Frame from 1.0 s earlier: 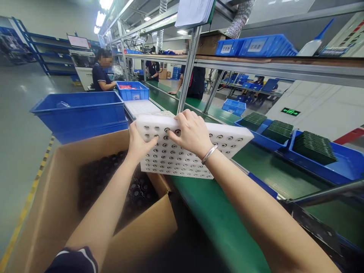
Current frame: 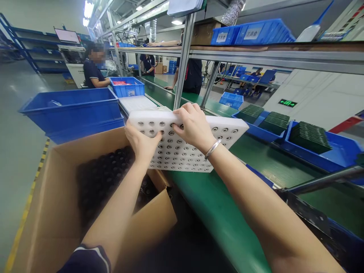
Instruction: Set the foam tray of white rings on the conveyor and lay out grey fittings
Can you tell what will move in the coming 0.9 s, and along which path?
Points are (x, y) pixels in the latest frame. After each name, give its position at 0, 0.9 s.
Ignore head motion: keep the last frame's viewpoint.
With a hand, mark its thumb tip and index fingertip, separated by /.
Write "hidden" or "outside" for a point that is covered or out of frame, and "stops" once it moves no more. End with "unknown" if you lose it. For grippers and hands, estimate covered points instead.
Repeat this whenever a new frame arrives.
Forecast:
right hand: (177, 123)/(176, 113) (187, 127)/(189, 115)

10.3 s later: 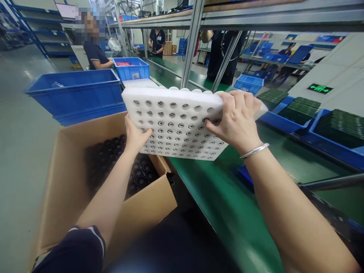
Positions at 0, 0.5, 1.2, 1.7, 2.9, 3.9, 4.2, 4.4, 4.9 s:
right hand: (209, 119)/(218, 96) (209, 121)/(220, 96) (210, 123)/(220, 97) (210, 124)/(221, 97) (210, 125)/(221, 99) (184, 118)/(188, 91) (182, 121)/(188, 92) (180, 126)/(187, 94) (181, 122)/(187, 93)

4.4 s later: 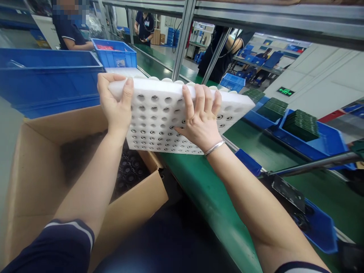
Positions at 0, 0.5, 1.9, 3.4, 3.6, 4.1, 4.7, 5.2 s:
white foam tray of rings: (172, 115) (173, 115) (184, 116) (189, 116) (188, 116) (186, 117) (182, 115) (181, 114)
left hand: (131, 85)/(121, 82) (134, 88)/(120, 84) (186, 120)/(193, 81) (194, 124)/(201, 84) (192, 126)/(200, 84) (194, 130)/(196, 89) (199, 127)/(212, 85) (197, 124)/(207, 87)
right hand: (175, 120)/(183, 87) (175, 117)/(182, 85) (219, 126)/(227, 120) (226, 126)/(226, 122) (227, 127)/(226, 122) (221, 126)/(226, 124) (194, 131)/(226, 124) (194, 131)/(225, 122)

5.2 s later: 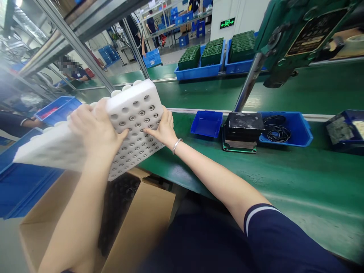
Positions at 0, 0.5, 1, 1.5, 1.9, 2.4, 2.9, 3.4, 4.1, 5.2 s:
left hand: (128, 128)/(103, 98) (129, 127)/(101, 101) (120, 122)/(104, 98) (128, 123)/(107, 99) (134, 126)/(106, 100) (131, 120)/(112, 100) (131, 118)/(111, 102) (131, 120)/(111, 102) stops
right hand: (143, 131)/(160, 105) (144, 131)/(161, 106) (143, 131)/(160, 106) (144, 131)/(160, 106) (144, 130)/(161, 105) (145, 132)/(161, 106) (142, 122)/(156, 99) (145, 116)/(154, 98) (148, 116)/(154, 98) (161, 126)/(159, 112)

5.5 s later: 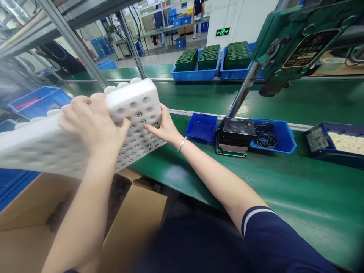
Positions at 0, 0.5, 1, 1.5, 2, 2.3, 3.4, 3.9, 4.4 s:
left hand: (127, 118)/(101, 98) (127, 121)/(101, 98) (125, 121)/(102, 98) (129, 125)/(103, 96) (127, 128)/(104, 93) (124, 127)/(103, 92) (131, 121)/(98, 95) (131, 121)/(97, 96) (132, 124)/(98, 97)
right hand: (144, 126)/(155, 104) (140, 117)/(151, 101) (142, 122)/(153, 102) (144, 123)/(154, 104) (139, 132)/(158, 106) (136, 130)/(159, 105) (137, 130)/(158, 107) (138, 130)/(155, 106) (146, 126)/(154, 107)

